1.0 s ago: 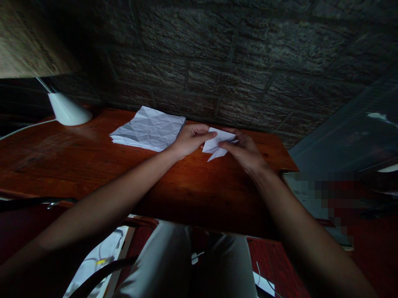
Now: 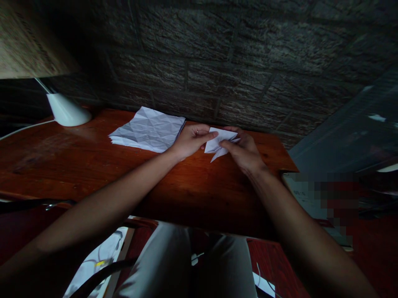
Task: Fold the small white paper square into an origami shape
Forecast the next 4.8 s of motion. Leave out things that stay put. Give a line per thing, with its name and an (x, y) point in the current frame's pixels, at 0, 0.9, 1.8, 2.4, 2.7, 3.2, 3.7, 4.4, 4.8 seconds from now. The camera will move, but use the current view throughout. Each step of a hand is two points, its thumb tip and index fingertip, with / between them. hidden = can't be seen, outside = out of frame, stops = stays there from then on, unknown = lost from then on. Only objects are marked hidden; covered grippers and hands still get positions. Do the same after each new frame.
left hand: (220, 134)/(215, 140) (220, 143)/(219, 136) (217, 136)/(219, 135) (209, 134)/(217, 122) (210, 136)/(218, 129) (219, 138)/(218, 139) (220, 141)/(219, 144) stops
right hand: (217, 141)/(222, 129) (215, 140)/(217, 140) (217, 138)/(221, 139) (216, 139)/(220, 138) (219, 137)/(224, 128) (219, 137)/(221, 134) (219, 136)/(219, 138) stops

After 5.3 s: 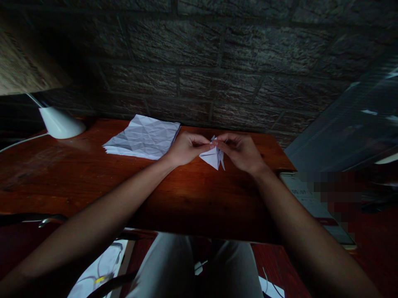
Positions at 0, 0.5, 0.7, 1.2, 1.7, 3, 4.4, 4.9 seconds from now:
left hand: (217, 147)/(214, 149) (216, 142)/(208, 150) (215, 144)/(212, 148) (211, 142)/(212, 146) (211, 142)/(211, 147) (215, 148)/(209, 153) (217, 152)/(209, 157) (215, 150)/(208, 152)

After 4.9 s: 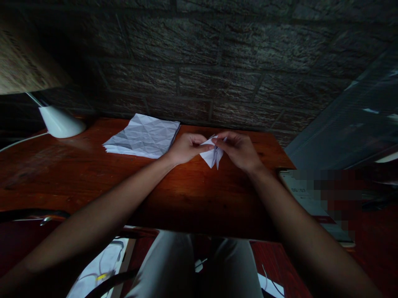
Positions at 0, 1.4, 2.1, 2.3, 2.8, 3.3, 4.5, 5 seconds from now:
left hand: (215, 149)/(208, 150) (213, 150)/(210, 148) (215, 142)/(213, 147) (213, 142)/(213, 145) (212, 140)/(214, 142) stops
right hand: (211, 140)/(212, 141) (210, 140)/(211, 138) (211, 140)/(213, 133) (212, 138)/(212, 135) (217, 139)/(211, 139) stops

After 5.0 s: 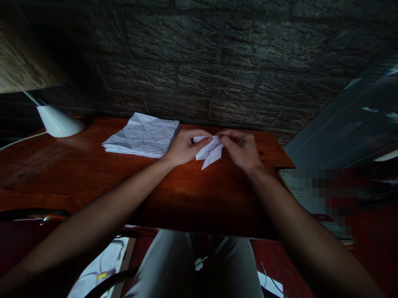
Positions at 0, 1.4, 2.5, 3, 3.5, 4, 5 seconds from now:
small folded white origami paper: (210, 151) (208, 139) (207, 148) (210, 149) (211, 151) stops
left hand: (213, 139)/(214, 140) (209, 134)/(208, 131) (212, 134)/(211, 140) (212, 138)/(211, 144) (212, 141)/(214, 140) (209, 140)/(211, 134) (209, 143)/(209, 140)
right hand: (217, 137)/(213, 139) (214, 136)/(216, 128) (214, 141)/(209, 139) (210, 139)/(211, 141) (210, 139)/(212, 137) (211, 138)/(213, 135) (212, 140)/(215, 137)

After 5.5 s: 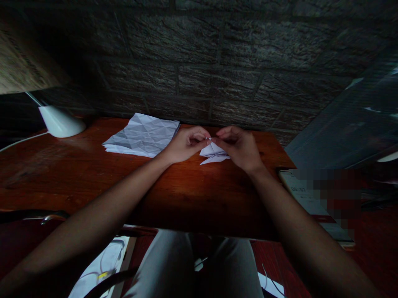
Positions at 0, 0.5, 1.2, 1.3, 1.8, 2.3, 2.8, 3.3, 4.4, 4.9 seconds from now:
left hand: (211, 143)/(209, 141) (208, 140)/(207, 141) (209, 141)/(209, 141) (208, 140)/(208, 140) (210, 142)/(211, 129) (210, 141)/(211, 136) (211, 144)/(212, 138) (212, 143)/(211, 140) stops

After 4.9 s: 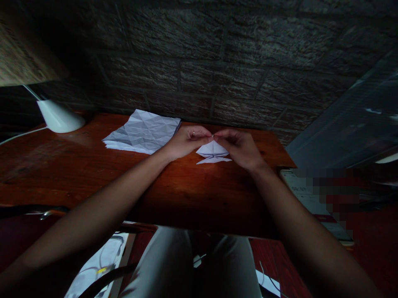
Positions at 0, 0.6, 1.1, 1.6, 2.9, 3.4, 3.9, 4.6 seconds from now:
left hand: (214, 141)/(212, 140) (213, 141)/(212, 140) (213, 141)/(210, 141) (212, 132)/(209, 136) (213, 140)/(212, 137) (212, 142)/(212, 137) (213, 140)/(210, 137) (211, 137)/(208, 135)

